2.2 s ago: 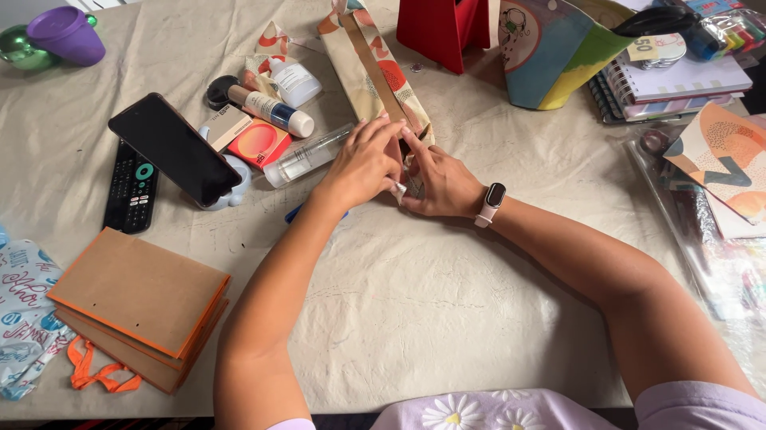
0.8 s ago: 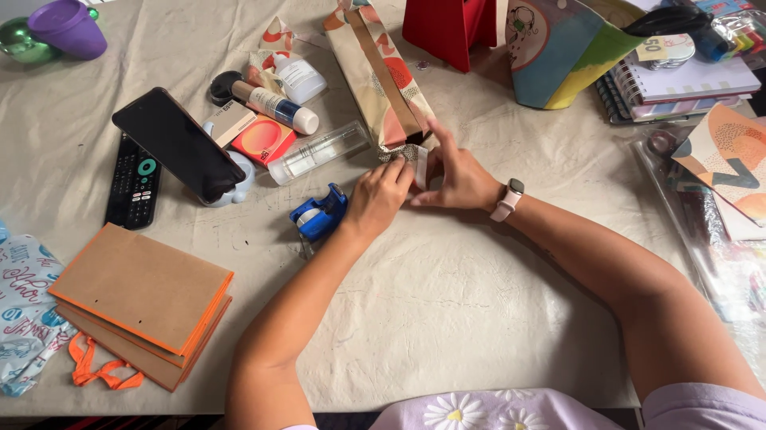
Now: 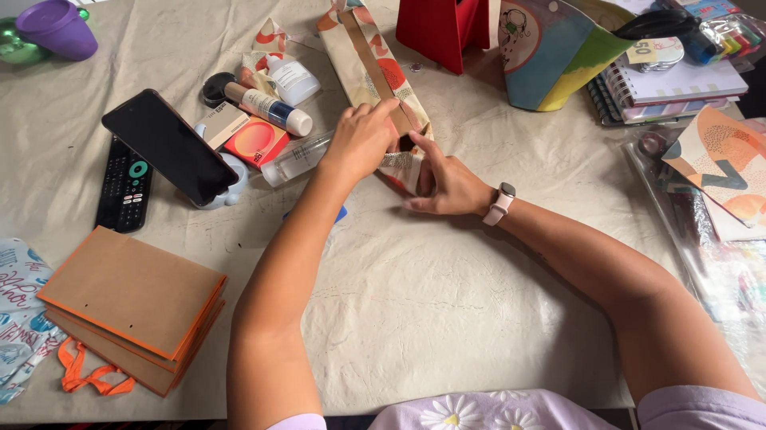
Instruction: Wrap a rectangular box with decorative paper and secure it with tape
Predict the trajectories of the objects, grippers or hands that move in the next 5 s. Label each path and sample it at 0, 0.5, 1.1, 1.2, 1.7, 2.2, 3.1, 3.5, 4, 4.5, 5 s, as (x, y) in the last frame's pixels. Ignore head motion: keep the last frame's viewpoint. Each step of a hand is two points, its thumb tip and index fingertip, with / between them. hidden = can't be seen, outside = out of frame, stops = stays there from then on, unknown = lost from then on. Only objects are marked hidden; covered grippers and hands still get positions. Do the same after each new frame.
left hand: (383, 155)/(390, 152) (379, 164)/(387, 153) (390, 165)/(394, 152) (395, 160)/(395, 148) (405, 155)/(410, 138) (414, 144)/(407, 142) (393, 163)/(391, 132) (384, 154)/(378, 146) (389, 154)/(388, 152) (384, 171)/(395, 143) (380, 162)/(384, 156)
right hand: (411, 201)/(410, 133) (419, 174)/(420, 118) (420, 165)/(422, 119) (422, 161)/(425, 117) (428, 149)/(429, 111) (422, 152)/(439, 106) (427, 145)/(443, 109) (424, 147)/(444, 107) (419, 151)/(441, 104) (419, 160)/(426, 108) (417, 174)/(413, 136)

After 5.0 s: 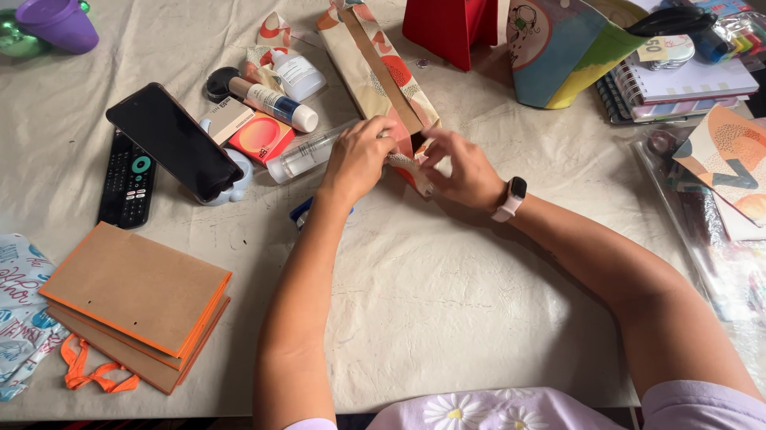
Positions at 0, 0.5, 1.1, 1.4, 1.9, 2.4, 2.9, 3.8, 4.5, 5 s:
strip of tape: hidden hidden hidden hidden hidden hidden hidden (429, 126) (445, 113) (447, 118)
left hand: (386, 158)/(391, 152) (399, 157)/(396, 149) (407, 148)/(415, 122) (415, 145)/(419, 127) (422, 140)/(425, 122) (416, 139)/(410, 139) (415, 141)/(410, 141) (416, 138)/(420, 128) stops
right hand: (425, 170)/(422, 132) (442, 140)/(443, 116) (438, 136)/(444, 108) (437, 134)/(445, 102) (434, 136)/(441, 109) (432, 133)/(440, 102) (431, 142)/(436, 97) (443, 127)/(437, 122) (446, 117)/(444, 111) (459, 134)/(450, 94)

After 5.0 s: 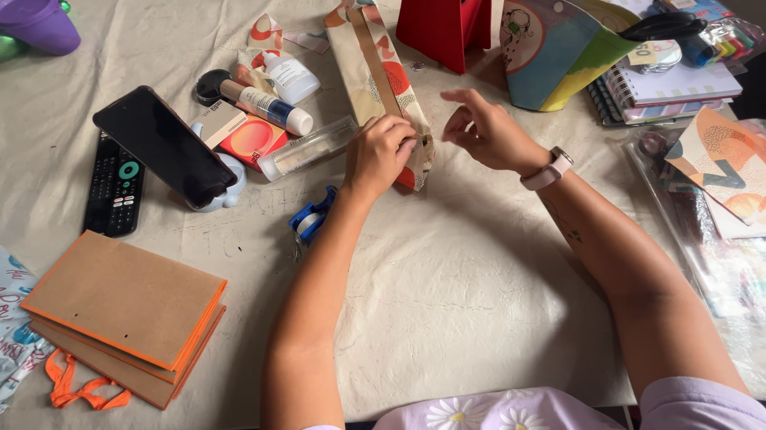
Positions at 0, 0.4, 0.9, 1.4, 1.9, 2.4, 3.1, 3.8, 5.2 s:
strip of tape: (438, 122) (439, 126) (424, 142) (422, 145) (421, 149) (423, 154) (422, 159) (420, 159) hidden
left hand: (413, 142)/(414, 136) (413, 144)/(410, 137) (412, 142)/(414, 129) (413, 143)/(412, 144) (412, 140)/(410, 147) (410, 138)/(412, 145) (415, 141)/(415, 138) (404, 134)/(415, 129) (376, 153)/(380, 125)
right hand: (451, 138)/(441, 98) (429, 141)/(436, 118) (424, 147)/(439, 130) (426, 150)/(442, 137) (434, 147)/(443, 146) (438, 146)/(449, 149) (432, 150)/(434, 157) (416, 144)/(424, 160) (410, 172)/(407, 168)

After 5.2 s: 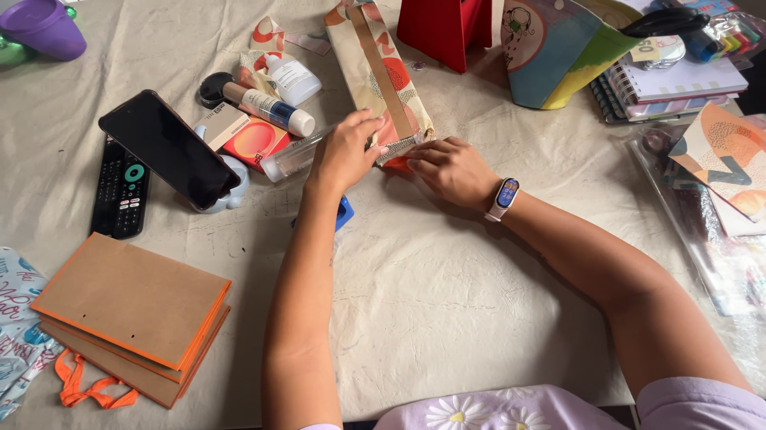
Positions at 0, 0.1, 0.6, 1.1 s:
left hand: (379, 152)/(383, 124) (379, 153)/(383, 125) (393, 164)/(391, 134) (414, 189)/(421, 160)
right hand: (413, 171)/(410, 167) (412, 169)/(409, 166) (433, 168)/(436, 161) (445, 169)/(433, 160)

